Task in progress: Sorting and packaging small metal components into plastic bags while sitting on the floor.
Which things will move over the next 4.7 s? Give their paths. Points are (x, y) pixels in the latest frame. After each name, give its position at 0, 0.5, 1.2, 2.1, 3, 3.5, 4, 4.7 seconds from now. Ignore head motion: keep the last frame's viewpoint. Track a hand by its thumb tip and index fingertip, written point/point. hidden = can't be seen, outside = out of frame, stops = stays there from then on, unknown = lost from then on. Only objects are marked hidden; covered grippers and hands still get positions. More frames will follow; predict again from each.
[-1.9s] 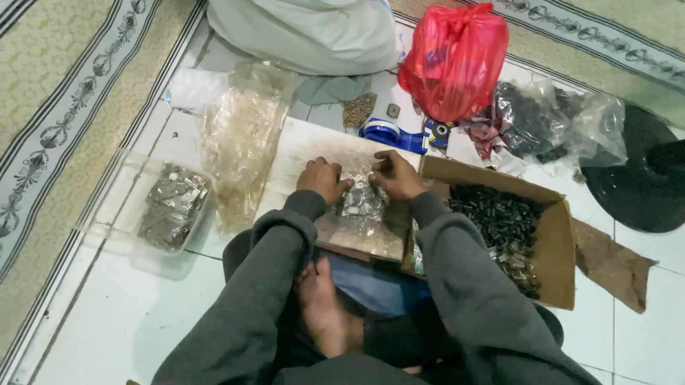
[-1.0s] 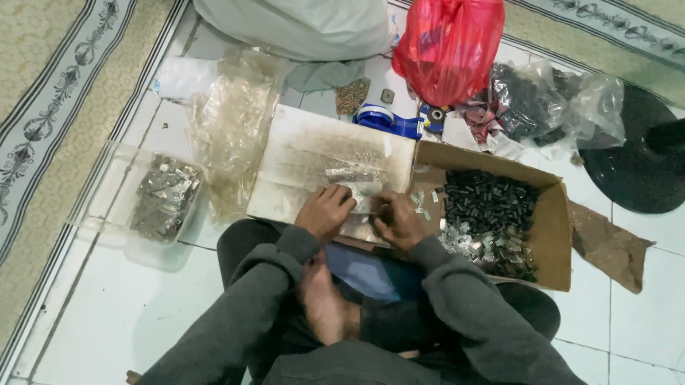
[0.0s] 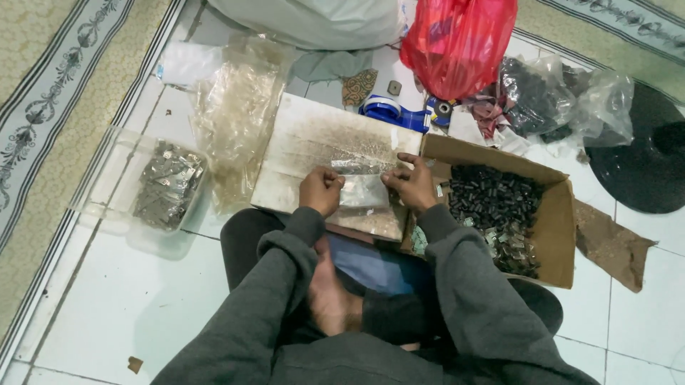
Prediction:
right hand: (386, 178)/(400, 157) (385, 177)/(401, 157) (377, 187)/(379, 181) (371, 164)/(368, 163) (365, 169)/(365, 161) (362, 162)/(361, 158) stops

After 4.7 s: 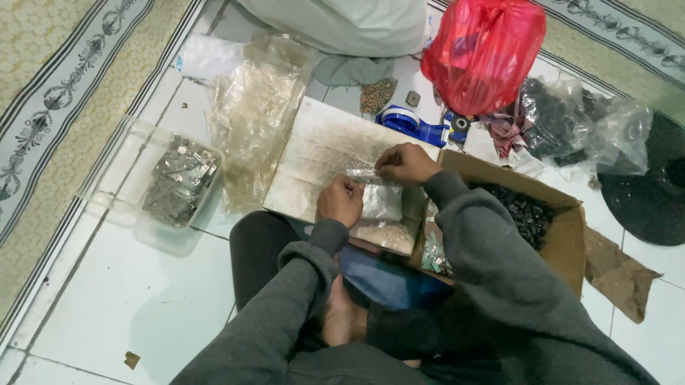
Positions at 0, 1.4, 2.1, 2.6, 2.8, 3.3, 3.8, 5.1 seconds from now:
small clear bag of metal pieces: (380, 199) (375, 200) (374, 199) (385, 192) (395, 189) (382, 212) (380, 199) (205, 183)
left hand: (356, 187)/(352, 187) (382, 215)/(375, 184) (371, 202)/(360, 171) (374, 207)/(372, 180) (373, 189)/(381, 176) (376, 222)/(373, 210) (382, 226)/(361, 167) (194, 210)/(145, 195)
right hand: (382, 174)/(380, 170) (366, 238)/(378, 182) (377, 227)/(388, 176) (389, 211)/(398, 189) (399, 200)/(406, 184) (396, 213)/(395, 208) (391, 209)/(399, 187) (226, 177)/(223, 168)

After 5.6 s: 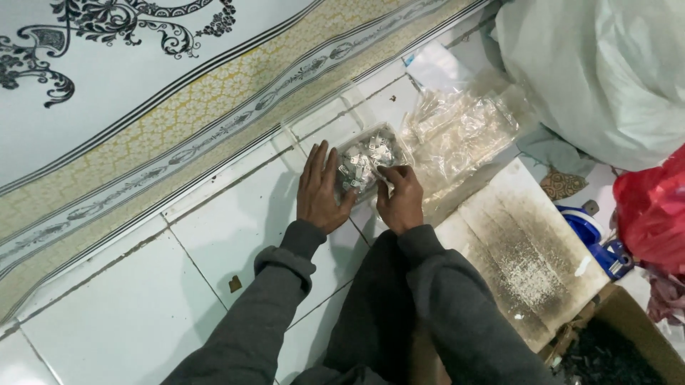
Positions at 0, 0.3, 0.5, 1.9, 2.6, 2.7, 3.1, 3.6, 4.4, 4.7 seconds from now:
small clear bag of metal pieces: (360, 171) (369, 160) (371, 161) (328, 185) stops
handful of small metal plates: hidden hidden hidden hidden hidden hidden hidden (479, 376) outside (535, 350)
left hand: (357, 188)/(335, 149) (359, 184)/(358, 150) (358, 184)/(358, 149) (512, 380)/(534, 368) (464, 340)/(462, 333) (466, 343)/(460, 340) (474, 357)/(465, 348) (495, 375)/(483, 361) (538, 377)/(516, 381) (567, 347)/(543, 350)
right hand: (382, 182)/(379, 170) (370, 191)/(366, 168) (373, 197)/(374, 168) outside/(541, 383) outside/(500, 379) outside/(507, 379) outside/(500, 382) (519, 380)/(510, 381) outside/(537, 382) (576, 354)/(560, 353)

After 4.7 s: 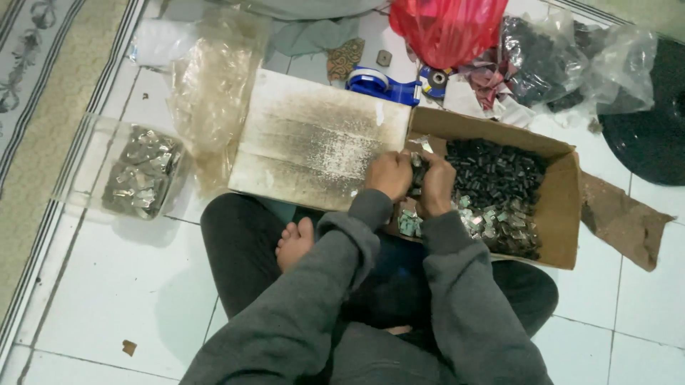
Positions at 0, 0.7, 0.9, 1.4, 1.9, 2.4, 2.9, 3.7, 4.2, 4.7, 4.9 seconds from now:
handful of small metal plates: (417, 171) (349, 148) (341, 148) (330, 151) (334, 142) stops
left hand: (405, 151)/(405, 168) (325, 133)/(335, 119) (316, 144)/(332, 122) (318, 149)/(327, 120) (379, 176)/(385, 153) (441, 222)/(442, 209) (448, 229)/(444, 215) (450, 226)/(443, 223) (449, 232)/(441, 232) stops
right hand: (431, 149)/(423, 159) (365, 131)/(351, 131) (350, 148)/(353, 132) (328, 155)/(323, 134) (422, 167)/(421, 156) (465, 234)/(458, 200) (459, 231)/(457, 217) (459, 232)/(456, 228) (457, 236)/(459, 230) (462, 227)/(455, 233) (462, 229)/(456, 235)

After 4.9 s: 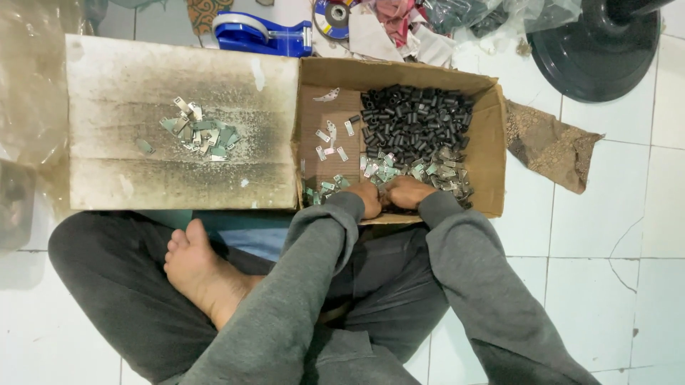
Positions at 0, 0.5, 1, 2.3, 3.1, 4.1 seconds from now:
handful of small metal plates: hidden (391, 196) (400, 197) (231, 145) (232, 141) (219, 140)
left hand: (376, 206)/(370, 205) (384, 186)/(385, 194) (394, 185)/(395, 191) (193, 138)/(204, 115) (233, 190)/(175, 113) (328, 198)/(335, 169)
right hand: (386, 198)/(382, 203) (387, 186)/(385, 183) (400, 176)/(400, 183) (231, 133)/(220, 123) (245, 163)/(242, 121) (348, 153)/(346, 142)

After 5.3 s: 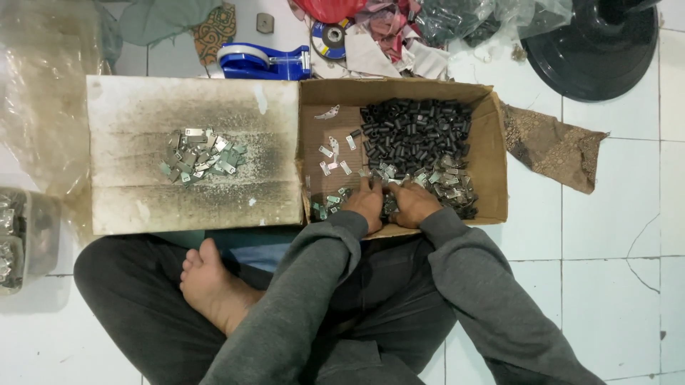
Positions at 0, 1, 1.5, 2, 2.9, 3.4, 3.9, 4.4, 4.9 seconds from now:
handful of small metal plates: hidden (391, 207) (390, 207) (393, 205) (258, 159) (225, 172) (222, 165) (218, 168) (213, 169)
left hand: (374, 216)/(374, 181) (382, 217)/(378, 213) (386, 195)/(387, 202) (390, 185)/(387, 191) (231, 145)/(237, 148) (195, 160)/(209, 138) (194, 162)/(192, 121) (218, 173)/(195, 130) (208, 172)/(177, 128)
right hand: (390, 217)/(389, 186) (390, 218)/(389, 208) (397, 196)/(396, 199) (398, 187)/(394, 193) (265, 138)/(262, 147) (228, 161)/(223, 159) (232, 172)/(225, 149) (218, 200)/(220, 128) (216, 195)/(212, 133)

